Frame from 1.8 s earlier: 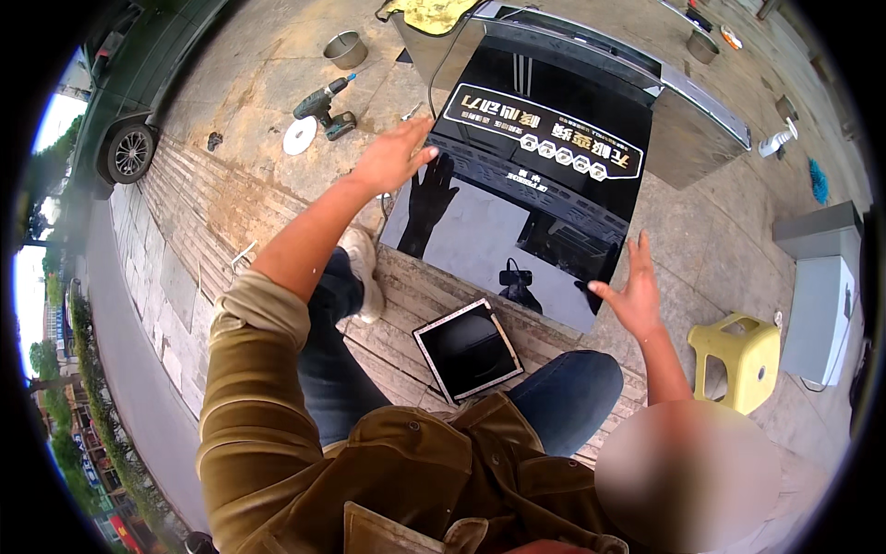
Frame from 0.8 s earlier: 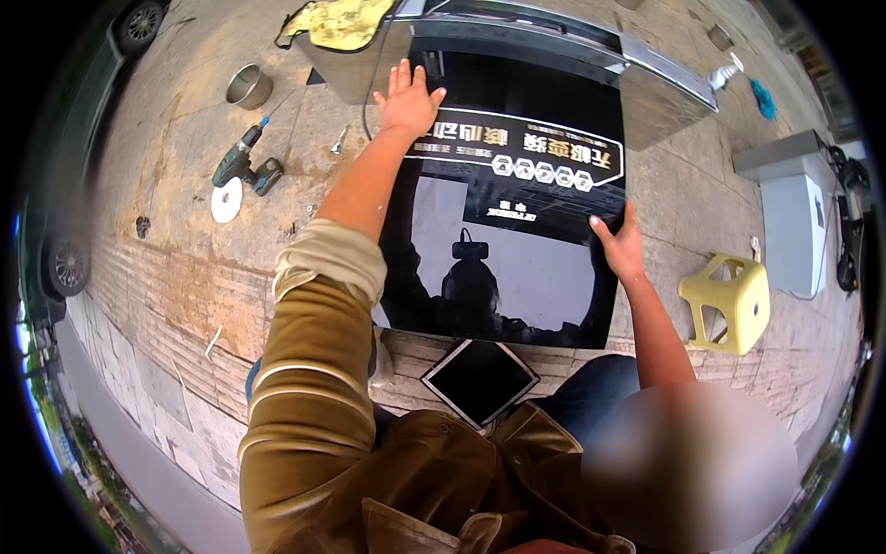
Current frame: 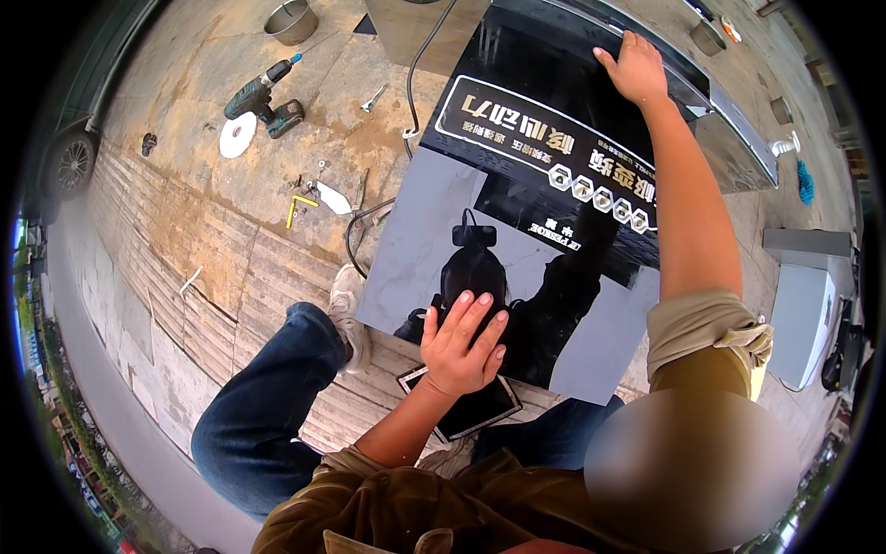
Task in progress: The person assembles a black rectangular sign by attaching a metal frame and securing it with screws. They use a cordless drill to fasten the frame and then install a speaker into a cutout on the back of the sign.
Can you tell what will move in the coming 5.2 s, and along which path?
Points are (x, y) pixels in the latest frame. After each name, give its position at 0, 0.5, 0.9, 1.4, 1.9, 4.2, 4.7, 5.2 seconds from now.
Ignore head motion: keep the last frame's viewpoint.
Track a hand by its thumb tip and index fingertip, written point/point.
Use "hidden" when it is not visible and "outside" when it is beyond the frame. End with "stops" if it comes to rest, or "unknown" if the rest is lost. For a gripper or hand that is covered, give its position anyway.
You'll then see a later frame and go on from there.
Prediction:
black glossy panel with printed lettering: (533, 201) (529, 202) (541, 205) (534, 203) (553, 201) (553, 238) (550, 232) (544, 221)
left hand: (500, 343)/(504, 313) (503, 338)/(507, 311) (523, 335)/(523, 305) (542, 354)/(551, 345) (540, 346)/(547, 335) (524, 338)/(527, 321) (471, 325)/(463, 295) (471, 300)/(471, 282)
right hand: (598, 48)/(627, 33) (600, 52)/(630, 35) (611, 56)/(635, 34) (609, 56)/(630, 34) (711, 85)/(731, 80) unknown

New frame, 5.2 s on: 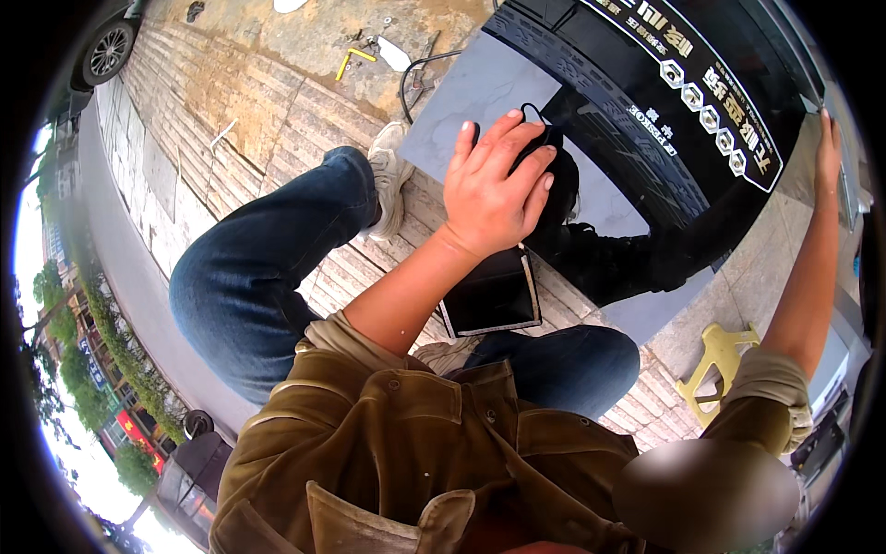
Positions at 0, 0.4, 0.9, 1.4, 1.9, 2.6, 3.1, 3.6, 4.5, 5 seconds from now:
black glossy panel with printed lettering: (644, 127) (654, 150) (615, 103) (605, 70) (593, 95) (443, 161) stops
teal and black cordless drill: outside outside outside outside outside (268, 61) (378, 233) (372, 253) (409, 322) (413, 323)
small metal screw: hidden hidden hidden hidden hidden hidden hidden hidden (377, 128) (404, 189)
left hand: (543, 175)/(549, 154) (564, 165)/(567, 143) (557, 146)/(577, 140) outside outside outside (344, 128)/(350, 122) (372, 60)/(374, 56) (372, 128)/(383, 124) (395, 181)/(405, 185)

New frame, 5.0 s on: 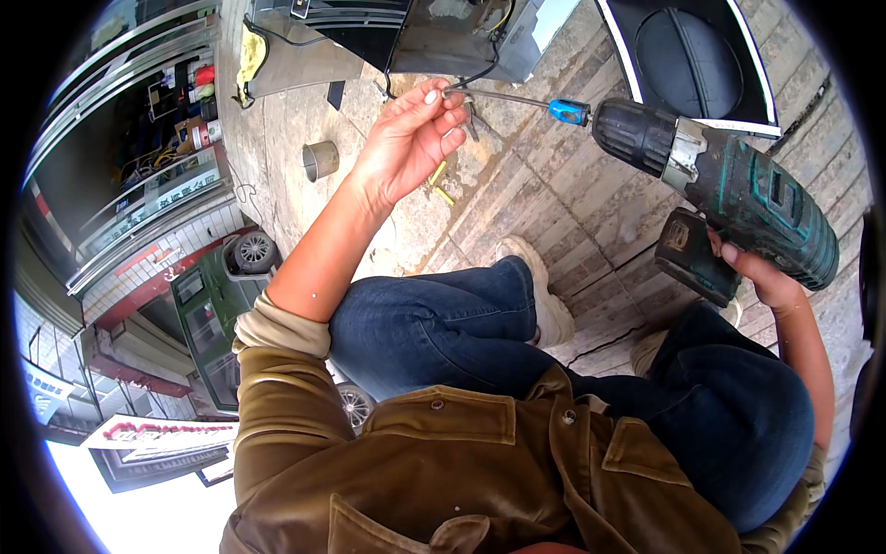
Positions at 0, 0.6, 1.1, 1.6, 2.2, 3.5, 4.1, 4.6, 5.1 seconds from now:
black glossy panel with printed lettering: (363, 28) (363, 28) (363, 28) (363, 28) outside hidden outside hidden hidden
teal and black cordless drill: (741, 191) (731, 193) (688, 207) (802, 110) (785, 51) hidden hidden hidden hidden
small metal screw: (450, 90) (447, 92) (418, 72) hidden hidden hidden hidden hidden hidden
left hand: (431, 95)/(445, 88) (431, 91)/(446, 87) (399, 63)/(418, 65) unknown
right hand: (723, 254)/(716, 213) (712, 256)/(705, 214) (697, 236)/(681, 165) (787, 146)/(775, 110) (780, 67)/(761, 45) (783, 29)/(768, 13) unknown

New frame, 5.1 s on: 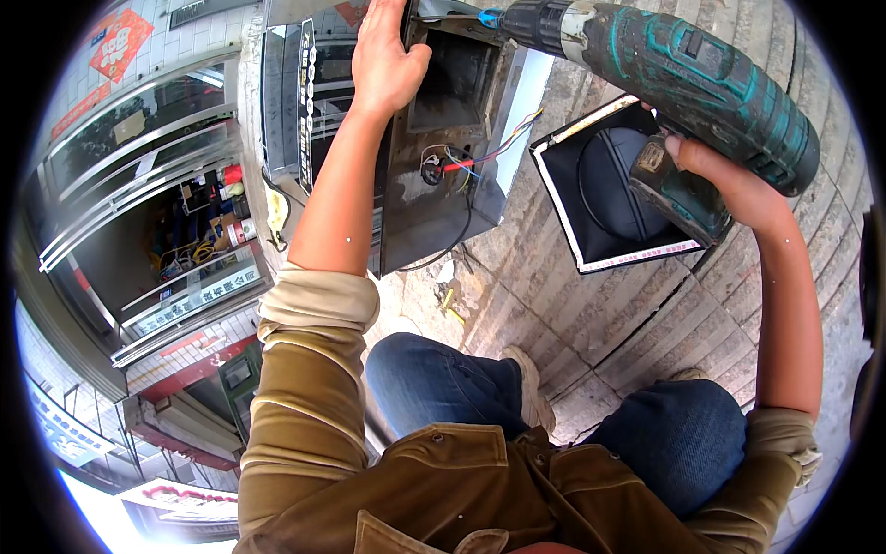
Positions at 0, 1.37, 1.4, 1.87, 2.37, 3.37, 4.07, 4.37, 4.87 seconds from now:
black glossy panel with printed lettering: hidden (369, 229) (341, 225) stops
teal and black cordless drill: (681, 80) (736, 148) (755, 163) (655, 301) (512, 344) (522, 332) (516, 334) (510, 333) (517, 331)
white and grey scrap of film: (446, 271) (446, 271) (446, 271) (446, 271) (446, 271) (446, 271) (431, 283) (404, 314) (401, 328)
right hand: (669, 141)/(664, 116) (691, 193)/(676, 150) (718, 212)/(702, 161) (637, 369)/(656, 317) (507, 382)/(532, 347) (519, 377)/(545, 345) stops

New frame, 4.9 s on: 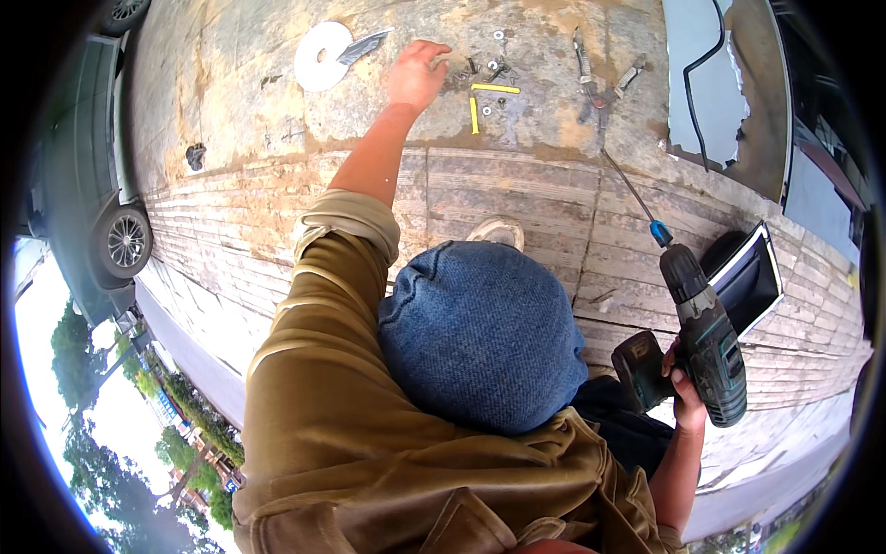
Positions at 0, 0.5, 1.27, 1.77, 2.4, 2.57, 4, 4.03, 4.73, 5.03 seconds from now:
small metal screw: hidden (494, 68) (550, 141) (579, 164) (608, 142) (608, 133) (593, 141) stops
small metal washer: (493, 65) (493, 65) (493, 65) (493, 65) (493, 65) (493, 65) (591, 137) stops
left hand: (442, 63)/(445, 52) (486, 73)/(493, 64) (538, 134)/(545, 130) (566, 159)/(578, 158) (557, 140)/(559, 139) (491, 90)/(491, 83) (587, 135)/(595, 132) (587, 136)/(597, 133) (587, 126)/(594, 122) (590, 129)/(597, 124)
right hand: (672, 369)/(679, 343) (665, 368)/(674, 340) (660, 368)/(671, 342) (657, 369)/(663, 353) (671, 364)/(676, 336) (676, 367)/(681, 334) (666, 368)/(672, 336) stops

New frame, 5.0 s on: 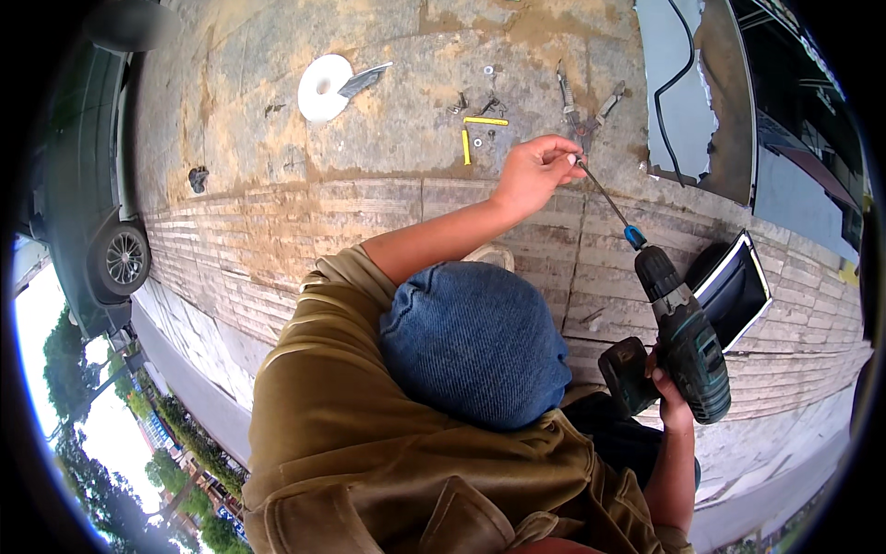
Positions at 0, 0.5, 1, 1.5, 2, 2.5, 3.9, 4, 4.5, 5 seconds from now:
black glossy panel with printed lettering: (800, 118) (800, 118) (800, 118) (800, 118) (800, 118) (800, 118) (699, 43) (699, 44) (690, 39) (693, 46)
teal and black cordless drill: (689, 346) (682, 364) (721, 381) (727, 381) (735, 385) (700, 354) (694, 344) (694, 345) (705, 369) (713, 396)
small metal screw: (579, 162) (605, 184) (665, 227) (696, 228) (711, 225) (762, 244) (758, 190) (760, 190) (777, 237) (789, 289)
small metal washer: (577, 161) (607, 185) (673, 240) (705, 245) (728, 253) (784, 312) (781, 258) (782, 259) (793, 311) (798, 363)
left hand: (572, 157)/(579, 152) (603, 201)/(607, 176) (653, 270)/(665, 213) (698, 282)/(695, 214) (708, 266)/(708, 209) (745, 275)/(750, 194) (731, 190)/(761, 202) stops
right hand: (652, 375)/(658, 350) (648, 385)/(656, 366) (692, 402)/(692, 374) (703, 401)/(699, 374) (709, 406)/(706, 373) (677, 376)/(676, 342) (671, 358)/(674, 332) (670, 358)/(675, 334) (710, 389)/(715, 344) (732, 406)/(725, 370)

